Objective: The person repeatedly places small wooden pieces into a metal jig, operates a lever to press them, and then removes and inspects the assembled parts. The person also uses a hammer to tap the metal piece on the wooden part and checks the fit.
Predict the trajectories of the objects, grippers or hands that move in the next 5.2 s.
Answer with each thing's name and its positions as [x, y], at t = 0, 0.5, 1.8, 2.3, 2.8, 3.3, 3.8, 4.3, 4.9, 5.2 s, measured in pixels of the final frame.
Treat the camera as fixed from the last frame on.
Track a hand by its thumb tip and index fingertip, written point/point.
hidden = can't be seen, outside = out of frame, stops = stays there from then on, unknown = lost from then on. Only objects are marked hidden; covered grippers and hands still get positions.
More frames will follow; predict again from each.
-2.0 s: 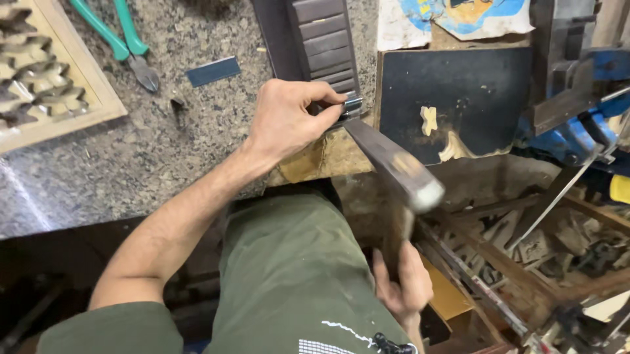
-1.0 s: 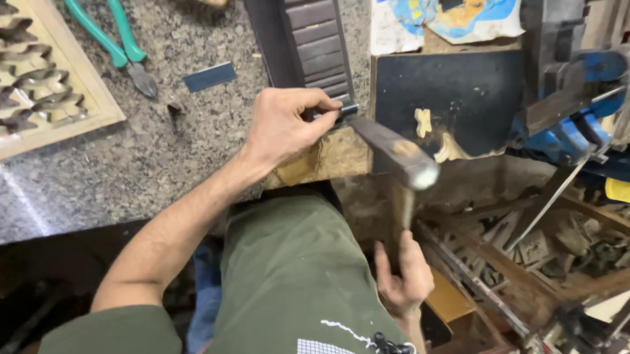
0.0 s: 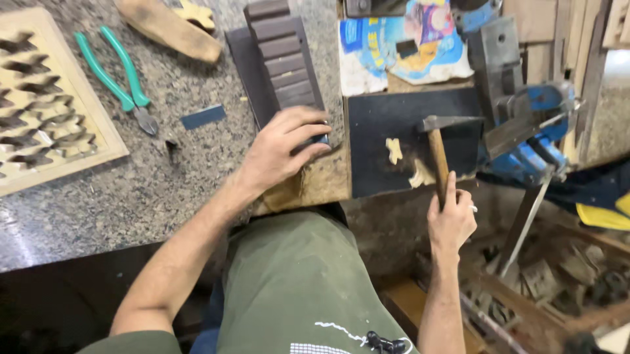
wooden-handled hammer: [438, 155] [441, 147] [441, 147] [441, 147] [441, 147] [441, 147] [441, 147] [441, 147] [441, 147] [422, 138]
bent blue steel strip: [321, 138] [367, 158] [431, 185] [427, 194] [432, 189] [423, 201] [423, 207] [424, 211] [337, 148] [281, 131]
butterfly-shaped wooden piece: [394, 150] [379, 147] [444, 194] [438, 200] [444, 201] [438, 206] [438, 218] [436, 221] [364, 149] [373, 148]
left hand: [325, 147]/[327, 127] [354, 156]/[375, 146] [428, 182]/[432, 168] [421, 185]/[428, 175] [428, 193]/[438, 164] [421, 201]/[425, 180] [422, 210]/[426, 193] [421, 216]/[428, 195] [340, 157]/[339, 131] [282, 144]/[276, 126]
right hand: [436, 194]/[454, 170] [373, 153]/[384, 135] [450, 202]/[462, 173] [444, 210]/[460, 189] [448, 207]/[467, 187] [445, 216]/[457, 192] [445, 229]/[463, 209] [440, 228]/[457, 209] [366, 145]/[371, 133] [398, 157]/[421, 132]

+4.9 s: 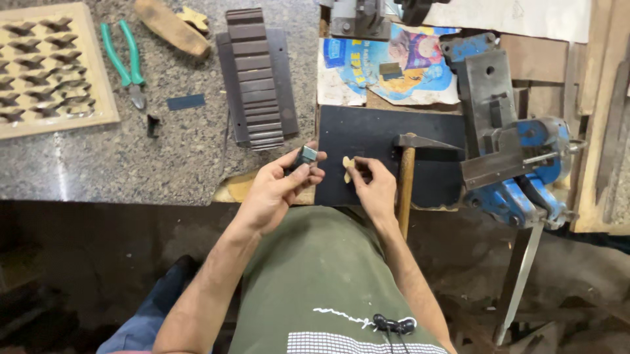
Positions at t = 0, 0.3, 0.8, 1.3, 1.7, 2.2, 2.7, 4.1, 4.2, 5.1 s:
wooden-handled hammer: [407, 173] [398, 162] [373, 170] [285, 121] [286, 107] [381, 148] [400, 154] stops
bent blue steel strip: [305, 159] [262, 139] [250, 103] [255, 94] [252, 90] [253, 95] [345, 162] [355, 177] [353, 181] [356, 186]
butterfly-shaped wooden piece: [348, 169] [356, 169] [356, 169] [356, 169] [356, 169] [356, 169] [356, 169] [367, 189] [366, 192] [368, 202]
left hand: [304, 166]/[312, 145] [259, 150]/[259, 135] [240, 102]/[242, 92] [240, 97]/[244, 90] [235, 98]/[240, 90] [243, 112]/[238, 96] [332, 187]/[325, 163] [351, 184]/[356, 167] [352, 185]/[358, 169] [360, 215]/[363, 170]
right hand: [348, 165]/[356, 155] [384, 182]/[409, 160] [372, 199]/[383, 170] [308, 152]/[303, 110] [295, 134]/[291, 100] [377, 178]/[394, 144] [352, 172]/[362, 143] [376, 197]/[382, 173] [372, 203]/[381, 177] [370, 214]/[387, 192]

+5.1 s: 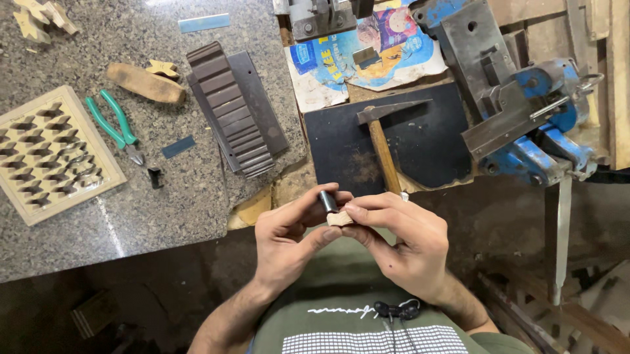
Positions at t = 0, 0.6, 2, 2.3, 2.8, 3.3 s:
bent blue steel strip: [328, 203] [325, 220] [279, 193] [268, 196] [220, 217] [141, 223]
butterfly-shaped wooden piece: [341, 218] [341, 228] [295, 196] [286, 205] [267, 208] [191, 215]
left hand: [338, 231]/[332, 183] [316, 222]/[329, 207] [284, 218]/[291, 180] [278, 223]/[282, 182] [212, 221]/[217, 189] [146, 234]/[145, 214]
right hand: [346, 230]/[352, 208] [349, 235]/[349, 217] [292, 207]/[293, 189] [286, 214]/[286, 193] [253, 211]/[251, 192] [168, 231]/[148, 207]

